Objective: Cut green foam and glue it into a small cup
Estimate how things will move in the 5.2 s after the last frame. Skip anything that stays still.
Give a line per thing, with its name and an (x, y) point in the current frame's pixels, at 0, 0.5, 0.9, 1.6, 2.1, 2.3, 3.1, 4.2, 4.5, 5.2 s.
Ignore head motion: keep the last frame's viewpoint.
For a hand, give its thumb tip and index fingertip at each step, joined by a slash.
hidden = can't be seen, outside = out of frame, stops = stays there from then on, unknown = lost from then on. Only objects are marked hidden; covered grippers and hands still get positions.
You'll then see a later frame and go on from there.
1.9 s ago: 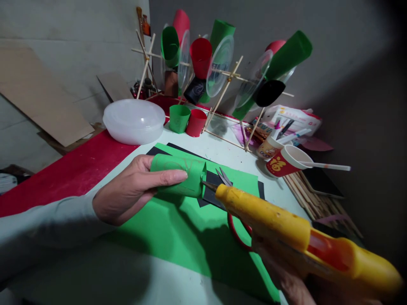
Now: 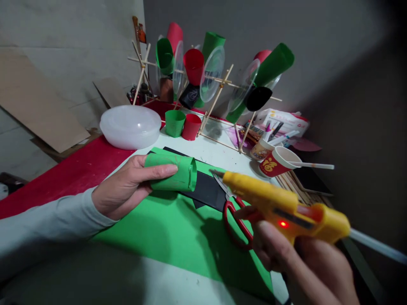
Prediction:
rolled green foam tube: (172, 172) (174, 176) (174, 177) (175, 186) (179, 189) (179, 190) (185, 193) (184, 200) (185, 198) (195, 194)
yellow hot glue gun: hidden (271, 188) (261, 187) (255, 196) stops
left hand: (182, 167)/(187, 166) (185, 171)/(187, 166) (185, 175)/(179, 176) (186, 181)/(186, 182) (181, 170)/(192, 166) (178, 170)/(190, 165) (180, 177)/(189, 168) (175, 177)/(179, 173) (171, 175)/(168, 176) (185, 188)/(174, 182)

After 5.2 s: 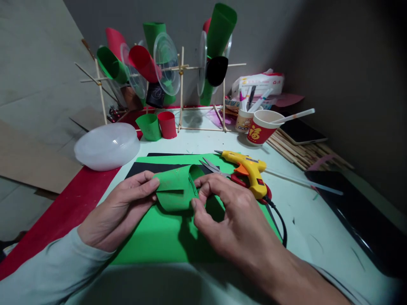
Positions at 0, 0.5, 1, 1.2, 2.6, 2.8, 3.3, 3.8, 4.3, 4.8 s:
left hand: (168, 186)/(155, 184) (171, 185)/(150, 187) (174, 187)/(154, 187) (174, 186)/(157, 188) (174, 190)/(153, 192) (176, 190)/(153, 192) (170, 189)/(156, 189) (173, 189)/(154, 191) (177, 192)/(153, 193) (178, 190)/(153, 193)
right hand: (198, 200)/(203, 209) (201, 199)/(207, 208) (200, 196)/(206, 208) (202, 194)/(208, 206) (200, 197)/(207, 209) (200, 197)/(206, 211) (198, 198)/(204, 211) (197, 197)/(206, 194) (203, 195)/(210, 183) (205, 196)/(206, 183)

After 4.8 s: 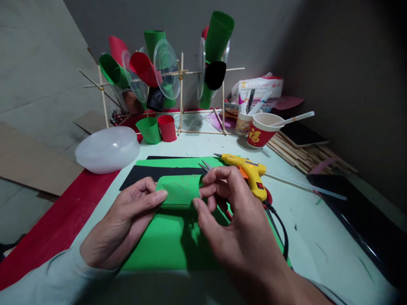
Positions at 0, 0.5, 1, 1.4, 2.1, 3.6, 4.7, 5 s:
rolled green foam tube: (179, 191) (177, 188) (170, 179) (170, 179) (176, 193) (169, 185) (173, 191) (175, 192)
left hand: (174, 195)/(150, 197) (170, 190)/(161, 177) (163, 183)/(159, 179) (161, 180)/(158, 177) (177, 198)/(177, 190) (170, 192)/(164, 181) (172, 194)/(162, 196) (173, 198)/(162, 199)
right hand: (202, 201)/(203, 187) (197, 193)/(206, 180) (230, 160)/(223, 163) (213, 166)/(216, 198) (186, 204)/(197, 213) (187, 194)/(191, 205) (178, 208)/(197, 221) (181, 208)/(196, 225)

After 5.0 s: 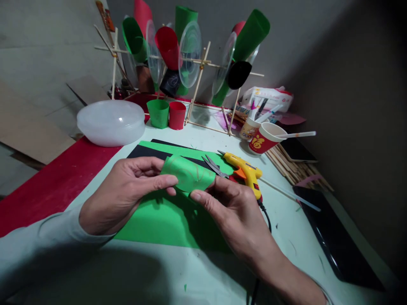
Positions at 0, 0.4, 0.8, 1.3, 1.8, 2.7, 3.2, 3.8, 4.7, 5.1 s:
rolled green foam tube: (188, 175) (188, 178) (178, 172) (184, 169) (191, 169) (189, 170) (193, 178) (193, 181) (192, 182) (198, 179)
left hand: (187, 180)/(174, 180) (182, 174)/(171, 186) (176, 168)/(167, 183) (180, 189)/(195, 174) (175, 171)/(178, 152) (180, 175)/(172, 169) (177, 182)/(171, 177) (184, 183)/(177, 178) (176, 168)/(175, 179) (166, 160)/(163, 183)
right hand: (190, 191)/(201, 208) (194, 188)/(202, 206) (213, 168)/(208, 179) (207, 183)/(200, 176) (204, 182)/(199, 182) (203, 178)/(200, 176) (200, 182)/(208, 195) (201, 182)/(215, 201) (206, 180)/(217, 196) (211, 174)/(218, 185)

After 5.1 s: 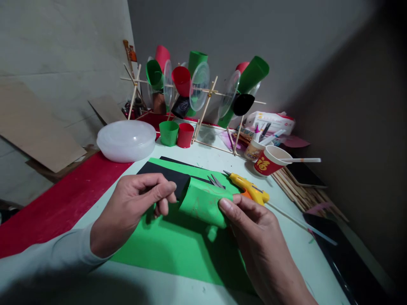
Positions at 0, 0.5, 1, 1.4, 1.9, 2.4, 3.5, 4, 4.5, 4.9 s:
rolled green foam tube: (205, 202) (205, 201) (204, 205) (204, 205) (200, 207) (200, 209) (192, 208) (193, 209) (194, 210) (197, 205)
left hand: (176, 182)/(172, 205) (183, 190)/(188, 181) (183, 200)/(188, 191) (183, 199)/(182, 197) (185, 195)/(181, 203) (181, 193)/(178, 204) (198, 216)/(186, 205) (195, 211)/(183, 211) (194, 217)/(183, 211) (189, 195)/(172, 207)
right hand: (219, 198)/(225, 210) (219, 198)/(225, 212) (214, 204)/(221, 219) (212, 207)/(222, 226) (209, 211)/(220, 229) (209, 209)/(215, 228) (198, 217)/(207, 234) (198, 220)/(209, 237) (199, 223)/(210, 239) (207, 212)/(212, 227)

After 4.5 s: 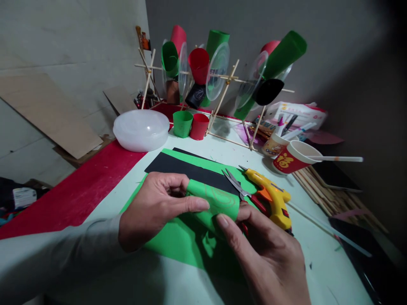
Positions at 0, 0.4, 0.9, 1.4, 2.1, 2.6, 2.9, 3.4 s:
rolled green foam tube: (212, 204) (214, 200) (217, 196) (246, 182) (244, 183) (220, 206) (222, 205) (227, 206)
left hand: (212, 211)/(200, 205) (206, 188)/(188, 199) (205, 186)/(189, 203) (204, 183)/(200, 198) (232, 200)/(235, 166) (227, 225)/(237, 185) (228, 225)/(238, 185) (224, 224)/(229, 167)
right hand: (217, 219)/(228, 236) (227, 208)/(231, 223) (237, 199)/(236, 208) (275, 175)/(265, 190) (272, 219)/(257, 212) (236, 227)/(234, 235) (286, 212)/(261, 200) (223, 237)/(236, 166)

